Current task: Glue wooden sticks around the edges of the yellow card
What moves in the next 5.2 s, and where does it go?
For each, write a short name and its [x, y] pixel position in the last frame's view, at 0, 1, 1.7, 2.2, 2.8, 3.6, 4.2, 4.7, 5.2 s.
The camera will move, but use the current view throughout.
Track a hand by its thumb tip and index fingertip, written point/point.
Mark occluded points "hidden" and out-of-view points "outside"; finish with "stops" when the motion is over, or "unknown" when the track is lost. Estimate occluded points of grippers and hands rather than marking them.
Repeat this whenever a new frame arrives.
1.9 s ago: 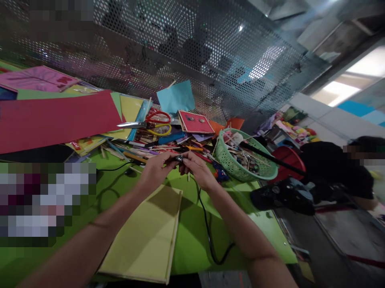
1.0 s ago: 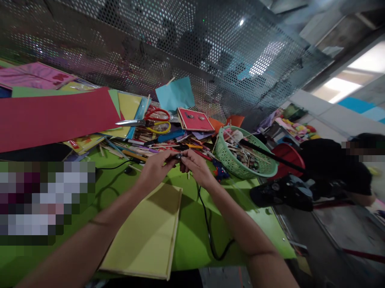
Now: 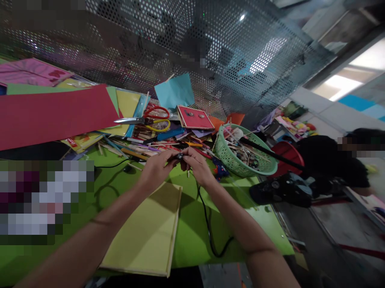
right hand: [183, 158]/[181, 158] [185, 158]/[183, 159] [182, 157]/[186, 162] [181, 157]/[184, 163] [183, 155]/[186, 164] stops

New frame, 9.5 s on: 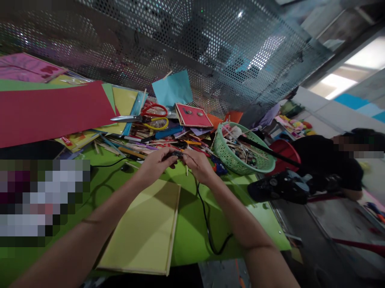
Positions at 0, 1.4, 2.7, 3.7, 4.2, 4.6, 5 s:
small dark metallic tool: [176, 154] [176, 153] [176, 151] [173, 155] [177, 157] [181, 160] [178, 155]
left hand: [179, 157]/[179, 158] [179, 157]/[179, 155] [180, 156]/[179, 153] [186, 162]/[182, 153] [192, 170]/[185, 154] [192, 173]/[186, 156] [184, 159]/[183, 154]
right hand: [182, 155]/[186, 164] [183, 153]/[183, 162] [187, 150]/[187, 158] [262, 271]/[253, 263] [193, 173]/[194, 167] [188, 166]/[192, 168] [188, 161]/[194, 163]

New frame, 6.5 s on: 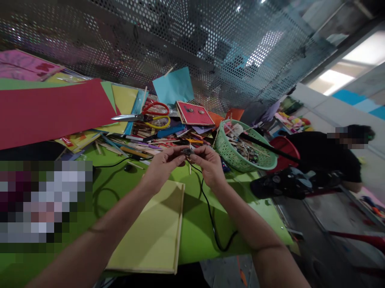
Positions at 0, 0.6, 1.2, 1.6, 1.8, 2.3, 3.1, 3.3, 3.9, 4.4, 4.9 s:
small dark metallic tool: [186, 151] [186, 158] [186, 159] [186, 158] [186, 159] [185, 159] [185, 159] [185, 159] [185, 159] [182, 156] [183, 155]
left hand: [189, 157]/[188, 149] [184, 163]/[192, 155] [185, 162]/[192, 155] [185, 163]/[193, 157] [184, 164]/[193, 156] [182, 163]/[192, 156] [183, 164]/[191, 156] [184, 163]/[191, 156] [184, 163]/[192, 156] [187, 160]/[190, 155] [190, 159]/[189, 156]

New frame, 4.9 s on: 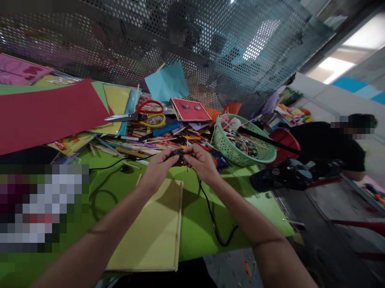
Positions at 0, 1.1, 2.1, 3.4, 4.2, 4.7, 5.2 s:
left hand: [185, 156]/[184, 153] [185, 157]/[185, 153] [185, 155]/[183, 151] [187, 156]/[185, 154] [186, 156]/[186, 154] [182, 153]/[179, 147] [184, 154]/[180, 150]
right hand: [183, 157]/[184, 155] [185, 156]/[186, 154] [186, 153]/[188, 154] [187, 154]/[191, 164] [184, 155]/[191, 163] [184, 155]/[184, 152] [184, 155]/[191, 162]

